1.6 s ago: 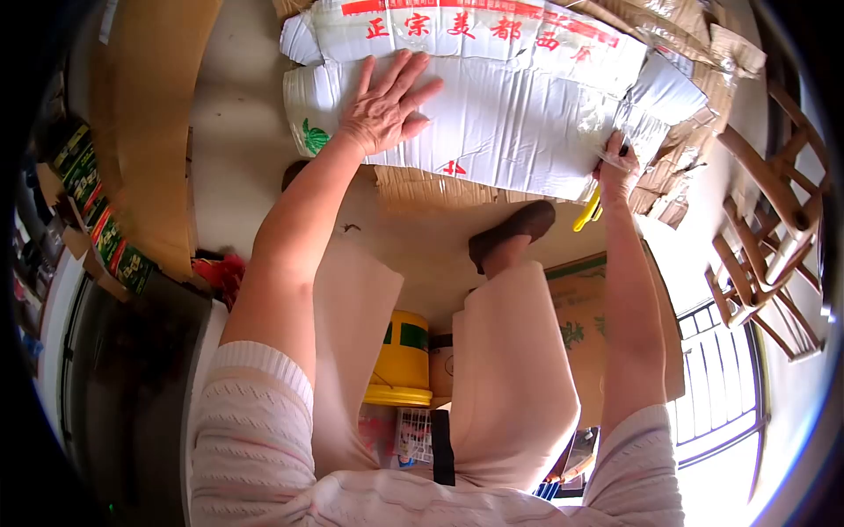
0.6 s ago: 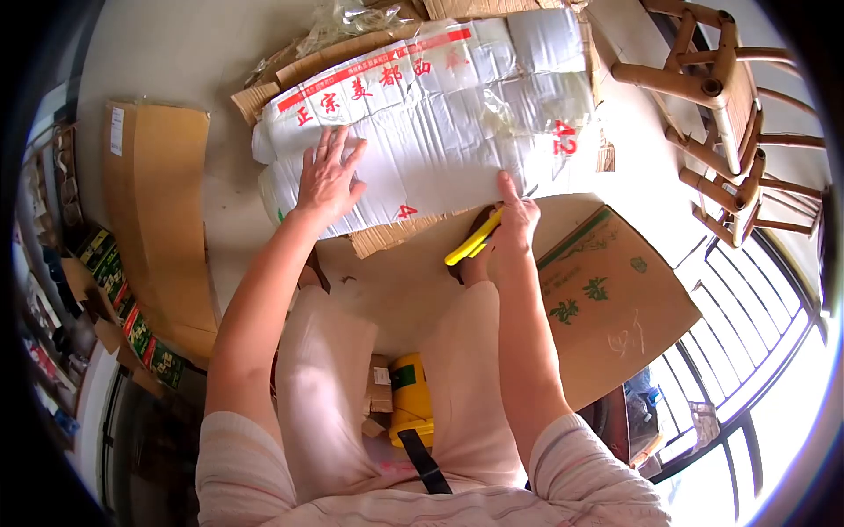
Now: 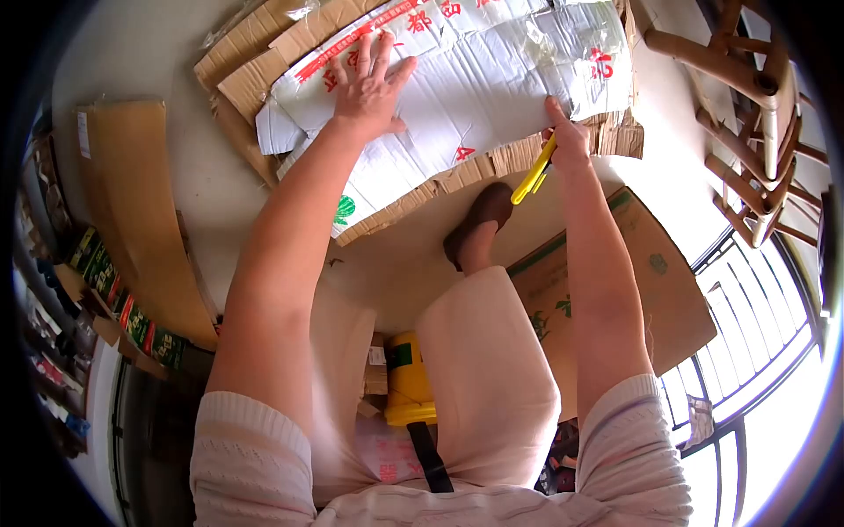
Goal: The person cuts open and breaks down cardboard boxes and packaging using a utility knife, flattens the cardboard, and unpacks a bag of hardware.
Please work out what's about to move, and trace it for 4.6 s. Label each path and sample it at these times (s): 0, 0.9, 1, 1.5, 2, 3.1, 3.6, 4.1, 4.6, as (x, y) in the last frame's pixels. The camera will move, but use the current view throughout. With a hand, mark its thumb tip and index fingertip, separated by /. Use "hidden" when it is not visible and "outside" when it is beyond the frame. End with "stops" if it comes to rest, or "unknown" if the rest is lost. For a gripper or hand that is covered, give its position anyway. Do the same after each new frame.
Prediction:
flattened white printed carton: (446, 95) (462, 41) stops
yellow utility knife: (538, 169) (535, 487) (551, 483) (604, 471) (643, 510) hidden hidden hidden hidden
left hand: (393, 125)/(412, 61) (267, 337)/(248, 298) (246, 394)/(222, 361) (241, 427)/(210, 381) (99, 430)/(79, 365) unknown
right hand: (547, 100)/(547, 116) (530, 462)/(528, 463) (544, 456)/(540, 458) (614, 454)/(610, 452) (670, 481)/(664, 478) unknown

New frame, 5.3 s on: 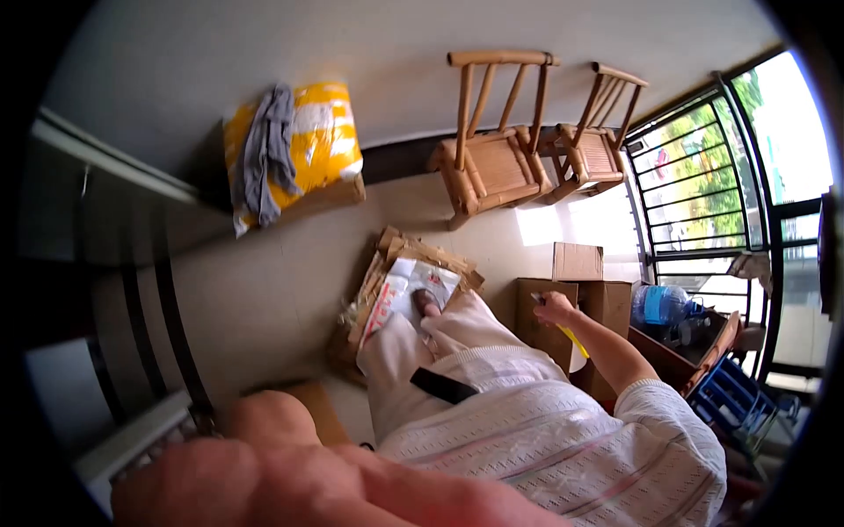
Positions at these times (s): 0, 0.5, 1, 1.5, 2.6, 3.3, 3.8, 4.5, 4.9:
yellow utility knife: (566, 329) (537, 390) (522, 411) (517, 430) (517, 432) (530, 438) (551, 469) (461, 498) (392, 484)
right hand: (536, 311)/(541, 314) (520, 372)/(522, 374) (506, 390)/(509, 393) (500, 402)/(501, 404) (498, 406)/(501, 409) (509, 419)/(512, 419) (530, 458)/(533, 457) (432, 490)/(436, 488) (389, 489)/(391, 482)

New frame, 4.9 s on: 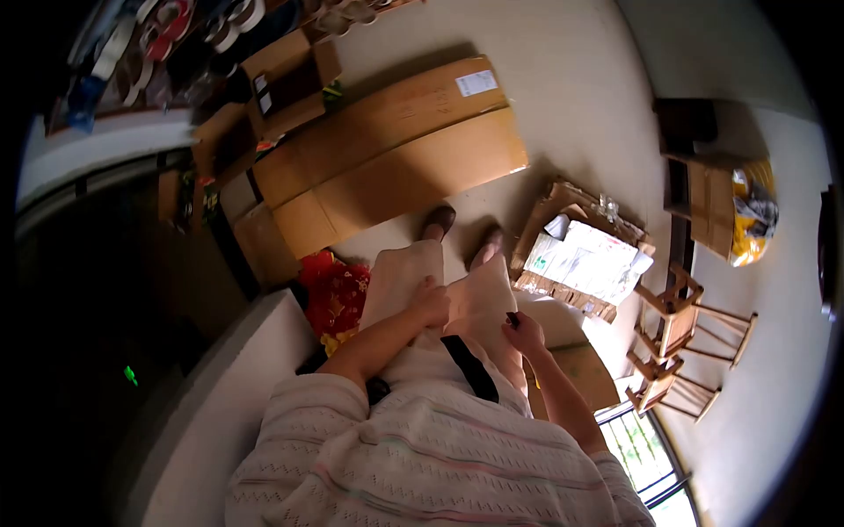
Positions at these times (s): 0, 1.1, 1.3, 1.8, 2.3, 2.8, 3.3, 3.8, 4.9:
yellow utility knife: (518, 329) (540, 291) (541, 289) (534, 287) (532, 287) (541, 202) (535, 199) (532, 218) hidden
long brown cardboard box: (389, 155) (402, 154) (405, 156) (400, 179) (402, 182) (409, 179) (411, 178) (402, 183) (78, 344)
left hand: (440, 314)/(441, 306) (427, 154)/(421, 136) (425, 153)/(422, 142) (425, 185)/(423, 178) (423, 193)/(423, 184) (418, 183)/(422, 177) (412, 188)/(417, 182) (381, 209)/(382, 199) (186, 214)/(168, 190)
right hand: (505, 326)/(511, 324) (514, 295)/(515, 287) (517, 292)/(515, 284) (512, 289)/(511, 283) (509, 288)/(510, 283) (528, 182)/(530, 180) (524, 180)/(527, 179) (519, 182)/(526, 183) unknown

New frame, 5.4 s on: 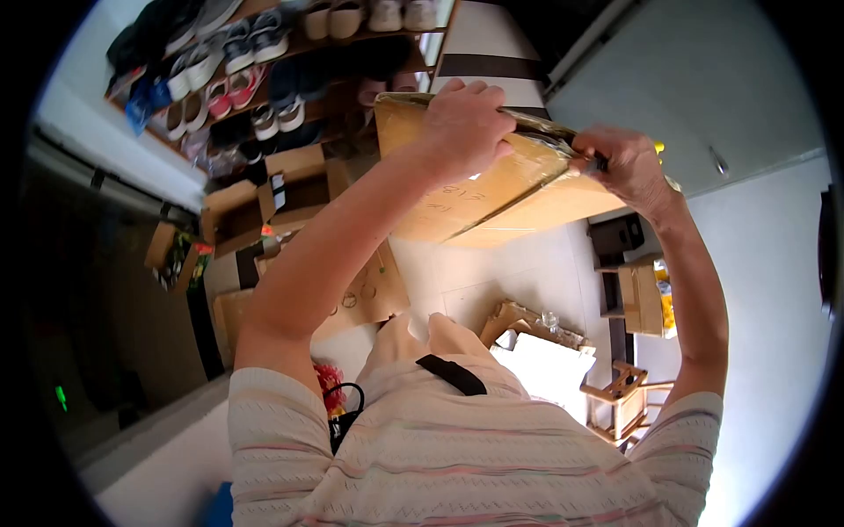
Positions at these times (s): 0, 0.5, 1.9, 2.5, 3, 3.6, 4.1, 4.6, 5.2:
yellow utility knife: (620, 158) (532, 352) (546, 303) (533, 213) (536, 223) (487, 239) (487, 259) (486, 242) (495, 310)
long brown cardboard box: (494, 184) (549, 182) (487, 205) (498, 223) (509, 232) (488, 231) (488, 221) (510, 233) (483, 240)
left hand: (504, 150)/(497, 136) (544, 143)/(554, 124) (482, 158)/(480, 150) (490, 193)/(484, 179) (499, 204)/(496, 191) (471, 235)/(469, 230) (442, 201)/(432, 196) (482, 221)/(473, 214) (430, 240)/(432, 223)
right hand: (582, 169)/(584, 148) (541, 317)/(531, 328) (540, 289)/(542, 283) (524, 226)/(536, 206) (528, 231)/(541, 212) (481, 244)/(491, 233) (484, 270)/(489, 256) (484, 252)/(493, 239) (487, 303)/(493, 292)

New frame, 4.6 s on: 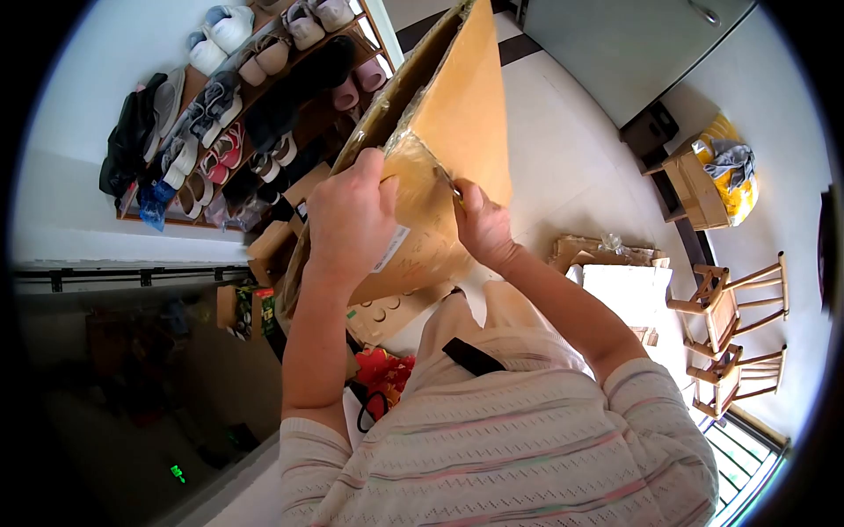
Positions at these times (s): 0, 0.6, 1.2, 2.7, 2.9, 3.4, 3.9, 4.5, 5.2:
yellow utility knife: (456, 191) (525, 254) (537, 220) (522, 204) (484, 212) (454, 230) (454, 233) (417, 197) (415, 201)
long brown cardboard box: (429, 178) (407, 197) (466, 225) (448, 186) (436, 184) (418, 217) (393, 205) (387, 178) (394, 181)
left hand: (392, 180)/(375, 178) (352, 220)/(345, 204) (476, 290)/(484, 243) (442, 157)/(432, 148) (423, 140)/(411, 130) (394, 211)/(379, 204) (329, 210)/(327, 194) (271, 167)/(279, 141) (305, 178)/(308, 161)
right hand: (460, 202)/(461, 186) (514, 249)/(517, 236) (522, 192)/(536, 177) (505, 170)/(511, 166) (473, 206)/(479, 193) (450, 241)/(456, 228) (453, 241)/(456, 229) (427, 214)/(427, 200) (429, 223)/(429, 202)

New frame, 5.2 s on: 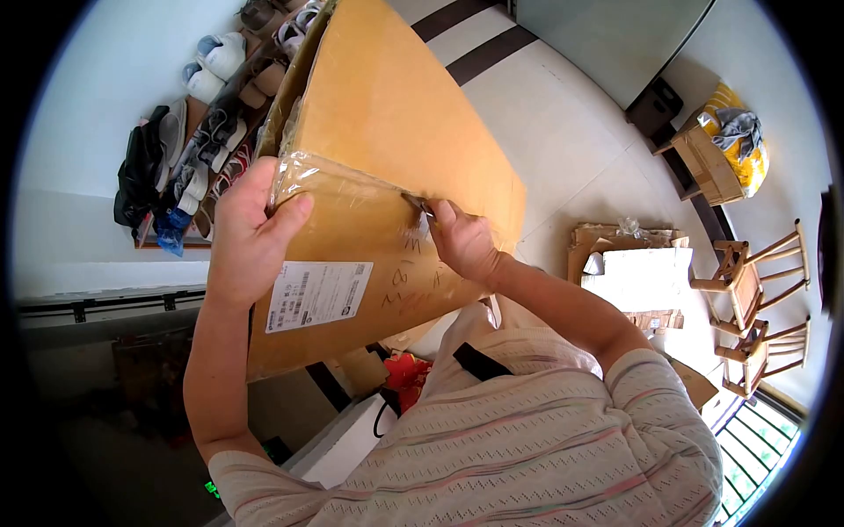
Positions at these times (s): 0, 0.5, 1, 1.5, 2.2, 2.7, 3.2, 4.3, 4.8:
yellow utility knife: (421, 206) (430, 195) (525, 261) (580, 239) (616, 161) (574, 171) hidden (526, 181) (344, 261)
long brown cardboard box: (389, 191) (390, 181) (356, 197) (342, 205) (392, 186) (372, 204) hidden (318, 284) (333, 336)
left hand: (303, 198)/(305, 181) (300, 188)/(302, 161) (178, 212)/(178, 174) (94, 372)/(75, 313) (174, 413)/(155, 383) (125, 305)/(94, 226) unknown
right hand: (437, 226)/(434, 205) (445, 212)/(442, 196) (508, 236)/(510, 225) (576, 218)/(576, 208) (603, 122)/(597, 120) (542, 192)/(522, 165) unknown

